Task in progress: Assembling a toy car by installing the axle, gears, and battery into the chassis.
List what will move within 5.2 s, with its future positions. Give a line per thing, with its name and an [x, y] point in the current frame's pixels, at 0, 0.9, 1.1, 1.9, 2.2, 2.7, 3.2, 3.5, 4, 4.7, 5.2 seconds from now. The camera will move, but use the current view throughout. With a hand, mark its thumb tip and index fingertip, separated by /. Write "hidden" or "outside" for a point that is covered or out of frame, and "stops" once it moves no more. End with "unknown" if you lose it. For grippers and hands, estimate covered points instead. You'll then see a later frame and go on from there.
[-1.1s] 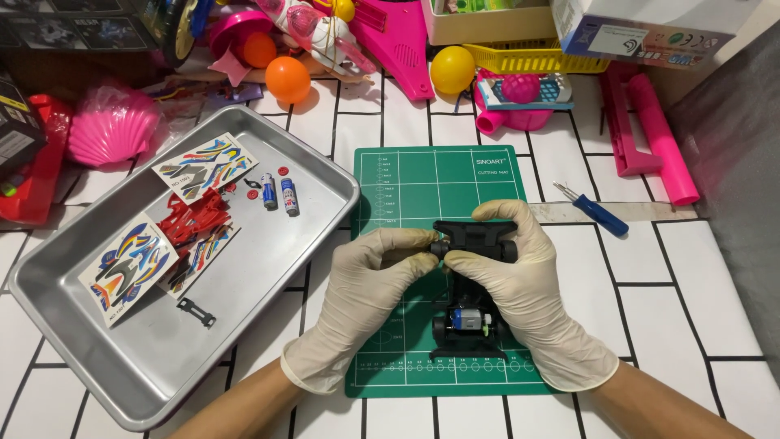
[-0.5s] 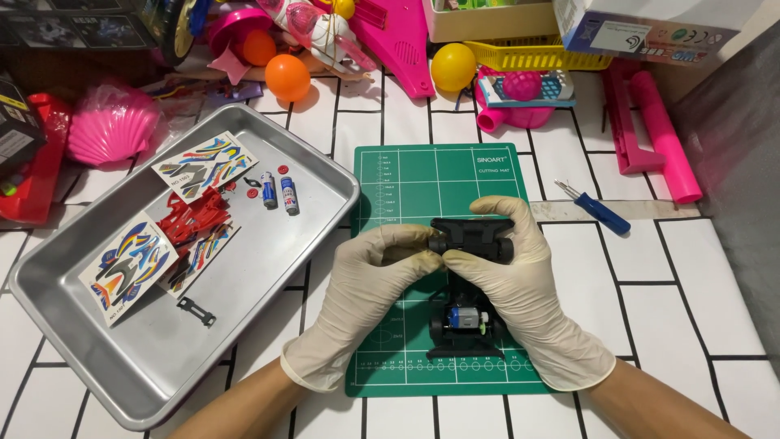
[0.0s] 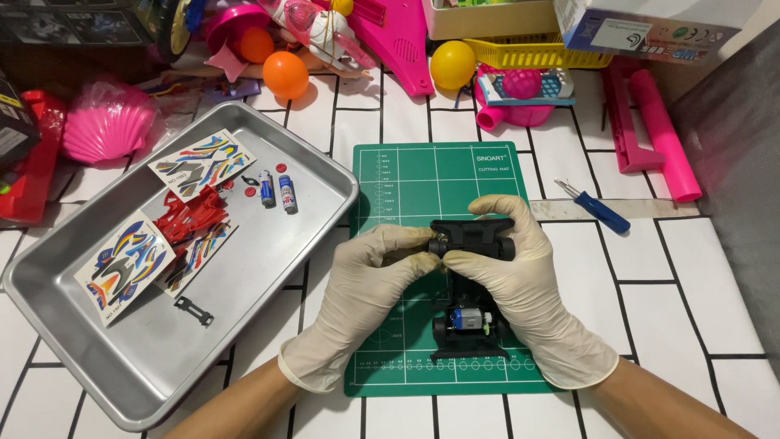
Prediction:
black toy car chassis: [470, 288] [469, 291] [468, 292] [466, 291] [466, 286] [467, 298] [467, 306] [468, 306] [468, 290] [466, 287] [456, 278]
left hand: [440, 261]/[428, 232] [446, 271]/[430, 240] [442, 267]/[427, 238] [437, 262]/[425, 234] [437, 250]/[427, 226] [444, 272]/[436, 246] [447, 285]/[433, 261] [447, 287]/[431, 263] [437, 258]/[426, 241] [436, 257]/[432, 239] [440, 248]/[421, 214]
right hand: [440, 259]/[472, 215] [438, 259]/[471, 220] [436, 260]/[472, 220] [437, 258]/[474, 216] [437, 257]/[470, 208] [445, 271]/[469, 205] [436, 281]/[462, 215] [435, 282]/[460, 219] [443, 255]/[473, 210] [442, 253]/[472, 214] [457, 231]/[456, 193]

